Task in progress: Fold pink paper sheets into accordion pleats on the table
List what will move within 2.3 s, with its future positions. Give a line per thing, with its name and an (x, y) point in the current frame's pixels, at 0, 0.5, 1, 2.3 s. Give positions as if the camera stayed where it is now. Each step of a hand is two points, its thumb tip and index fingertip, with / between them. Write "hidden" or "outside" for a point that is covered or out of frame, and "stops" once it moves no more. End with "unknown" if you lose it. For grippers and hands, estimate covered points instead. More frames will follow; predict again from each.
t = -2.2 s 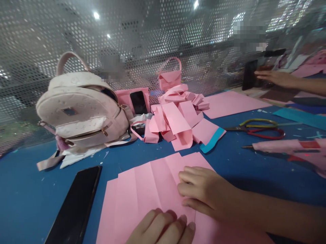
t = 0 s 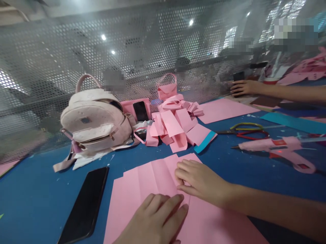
pleated pink paper sheet: (156, 188) (156, 181) (159, 177) (159, 184)
left hand: (183, 233)/(187, 205) (177, 218)/(184, 202) (179, 211)/(186, 199) (183, 241)/(184, 211)
right hand: (176, 184)/(184, 186) (193, 191)/(188, 195) unknown

